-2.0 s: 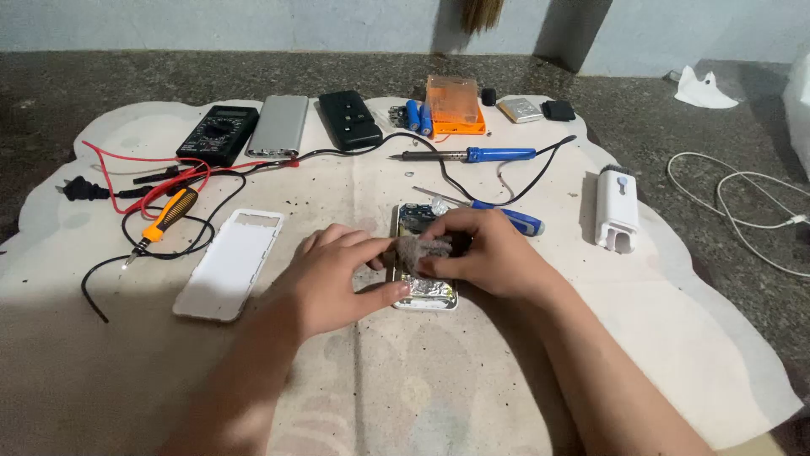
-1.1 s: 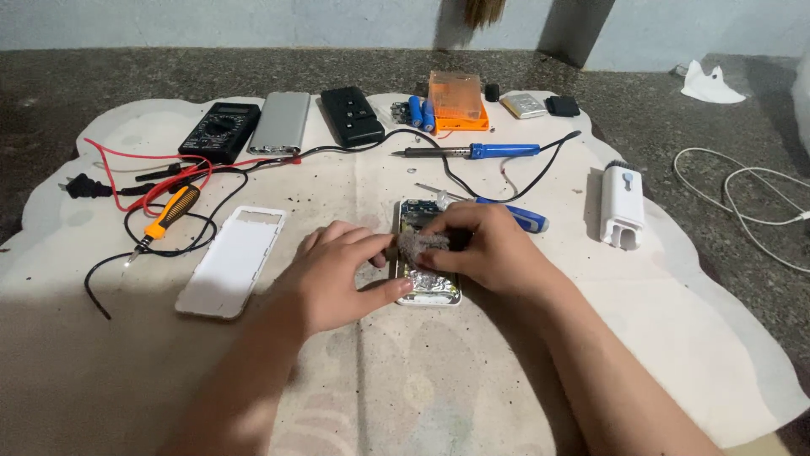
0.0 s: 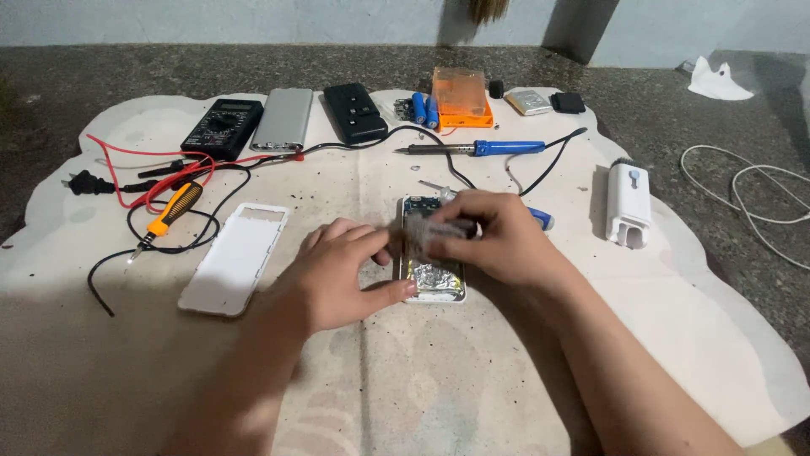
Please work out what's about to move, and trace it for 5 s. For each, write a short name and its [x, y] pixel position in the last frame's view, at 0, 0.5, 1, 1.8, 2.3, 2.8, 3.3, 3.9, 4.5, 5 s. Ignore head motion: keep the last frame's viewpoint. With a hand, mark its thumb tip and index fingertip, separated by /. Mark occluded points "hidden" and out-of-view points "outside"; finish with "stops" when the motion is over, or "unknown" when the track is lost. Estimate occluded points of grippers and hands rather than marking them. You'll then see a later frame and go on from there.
grey cleaning cloth: [430, 234] [426, 227] [419, 245] [439, 267] [428, 258] [424, 233] [419, 264] [427, 280] [424, 262] [426, 252]
left hand: [409, 291]/[392, 263] [412, 292]/[402, 245] [421, 337]/[404, 244] [416, 311]/[408, 240] [418, 310]/[404, 238] [421, 308]/[393, 265] [418, 312]/[404, 240] [411, 312]/[409, 239] [420, 311]/[407, 235] [417, 311]/[401, 241]
right hand: [429, 250]/[431, 228] [429, 234]/[429, 219] [423, 258]/[422, 236] [441, 289]/[435, 264] [434, 263]/[428, 244] [428, 251]/[421, 210] [426, 283]/[414, 250] [437, 296]/[425, 264] [433, 276]/[427, 245] [434, 265]/[424, 234]

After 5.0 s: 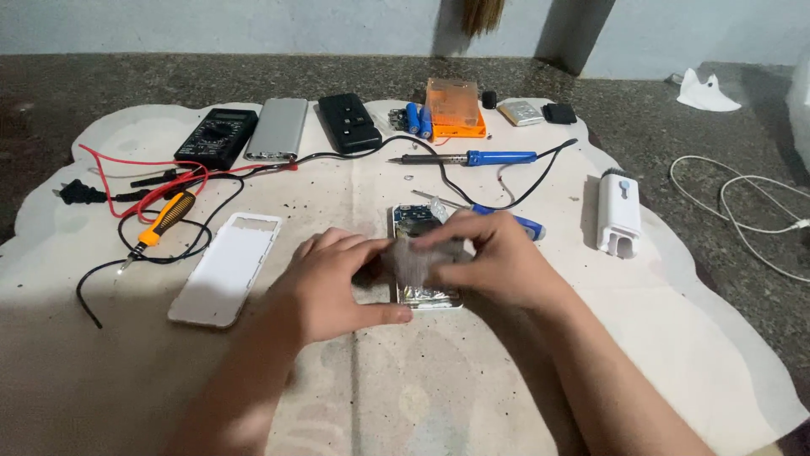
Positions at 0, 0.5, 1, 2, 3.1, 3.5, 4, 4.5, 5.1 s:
grey cleaning cloth: [416, 261] [418, 278] [426, 242] [422, 252] [423, 286] [438, 252] [445, 239] [441, 280] [429, 263]
left hand: [408, 320]/[392, 250] [404, 320]/[399, 246] [413, 318]/[380, 279] [409, 315]/[393, 249] [403, 321]/[402, 246] [406, 317]/[401, 242] [405, 314]/[401, 247] [405, 315]/[404, 237] [409, 315]/[404, 239]
right hand: [424, 274]/[414, 243] [425, 293]/[416, 263] [435, 253]/[423, 223] [432, 262]/[423, 236] [441, 297]/[415, 275] [450, 267]/[438, 234] [457, 250]/[444, 224] [453, 294]/[431, 268] [436, 278]/[421, 249]

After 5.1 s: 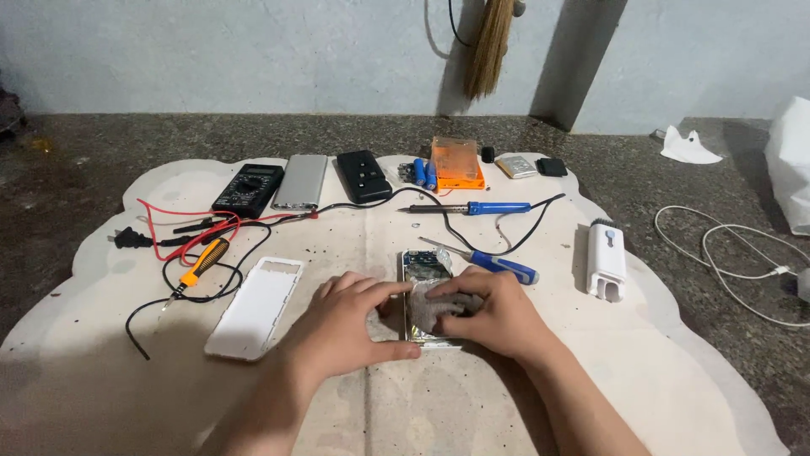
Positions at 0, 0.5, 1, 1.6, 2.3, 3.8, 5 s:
grey cleaning cloth: [435, 309] [433, 281] [436, 330] [432, 313] [430, 289] [435, 287] [420, 302]
left hand: [418, 357]/[413, 287] [418, 356]/[399, 304] [409, 360]/[410, 292] [418, 357]/[410, 290] [419, 355]/[402, 304] stops
right hand: [441, 323]/[428, 296] [443, 295]/[438, 264] [442, 344]/[425, 316] [436, 325]/[430, 300] [442, 304]/[435, 277] [449, 296]/[432, 270] [439, 311]/[424, 284]

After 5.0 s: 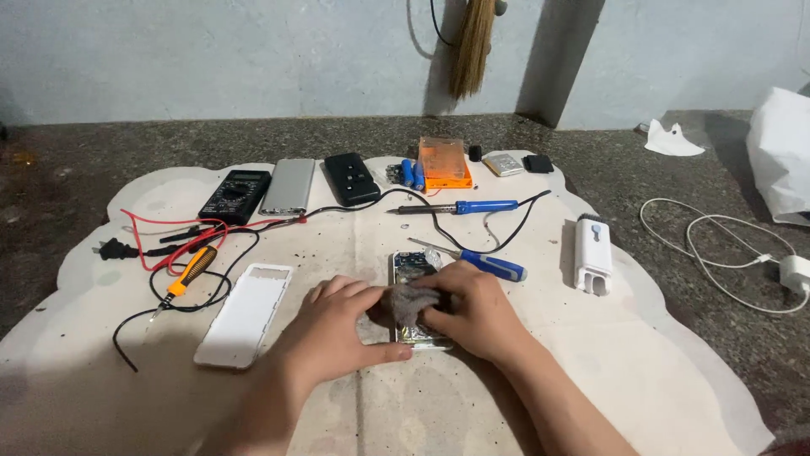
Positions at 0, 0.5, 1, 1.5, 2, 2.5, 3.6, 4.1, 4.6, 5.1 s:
grey cleaning cloth: [410, 303] [418, 323] [414, 320] [417, 290] [405, 341] [401, 299] [417, 337] [424, 314] [468, 251] [436, 289]
left hand: [409, 356]/[392, 299] [407, 361]/[402, 288] [408, 358]/[404, 288] [411, 358]/[383, 321] [385, 351]/[403, 290] [408, 356]/[388, 305] [395, 358]/[403, 291] [407, 357]/[402, 289] [361, 322]/[382, 280] [401, 351]/[388, 291]
right hand: [429, 311]/[413, 285] [423, 339]/[407, 313] [420, 332]/[410, 304] [431, 299]/[419, 271] [407, 350]/[399, 329] [421, 306]/[406, 277] [429, 348]/[412, 327] [439, 325]/[423, 301] [470, 261]/[467, 264] [449, 300]/[435, 278]

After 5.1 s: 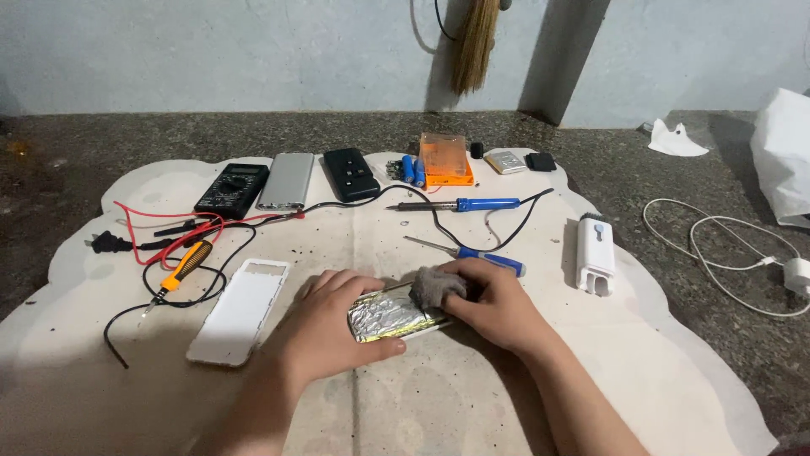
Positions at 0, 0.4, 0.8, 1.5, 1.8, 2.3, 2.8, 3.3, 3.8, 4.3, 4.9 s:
grey cleaning cloth: [435, 288] [432, 320] [427, 300] [426, 315] [417, 289] [422, 314] [434, 278] [424, 310] [426, 282] [430, 322] [417, 289]
left hand: [399, 350]/[386, 289] [400, 355]/[389, 287] [398, 362]/[393, 297] [398, 360]/[399, 302] [398, 358]/[394, 304] [396, 360]/[392, 303] [398, 360]/[389, 304] [396, 362]/[388, 304] [398, 361]/[389, 309] [397, 362]/[395, 302] [398, 361]/[396, 305]
right hand: [449, 299]/[435, 276] [433, 330]/[420, 310] [446, 306]/[422, 283] [436, 321]/[417, 302] [431, 294]/[419, 273] [431, 322]/[419, 299] [433, 288]/[428, 264] [430, 316]/[422, 294] [428, 288]/[423, 263] [430, 324]/[423, 305] [416, 317]/[421, 277]

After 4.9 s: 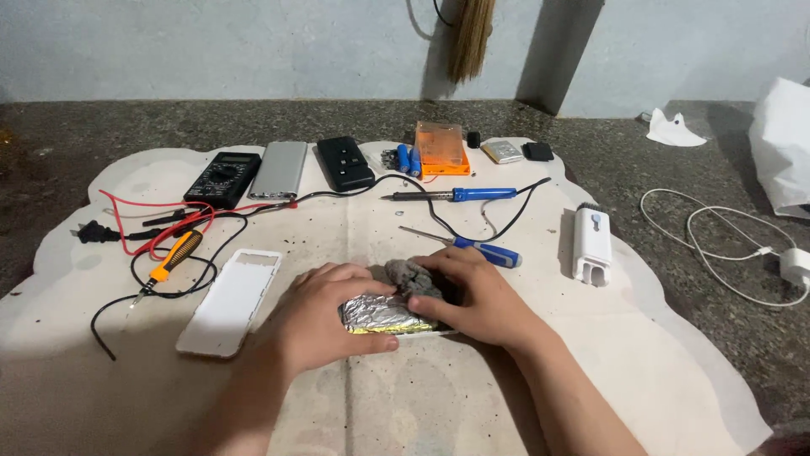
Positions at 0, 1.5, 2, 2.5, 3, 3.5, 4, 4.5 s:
grey cleaning cloth: [411, 279] [434, 284] [426, 318] [412, 280] [422, 324] [408, 282] [431, 321] [417, 295]
right hand: [411, 306]/[415, 266] [441, 304]/[435, 272] [435, 333]/[427, 307] [419, 292]/[416, 271] [427, 340]/[421, 317] [420, 294]/[419, 275] [443, 341]/[435, 315] [427, 305]/[425, 286]

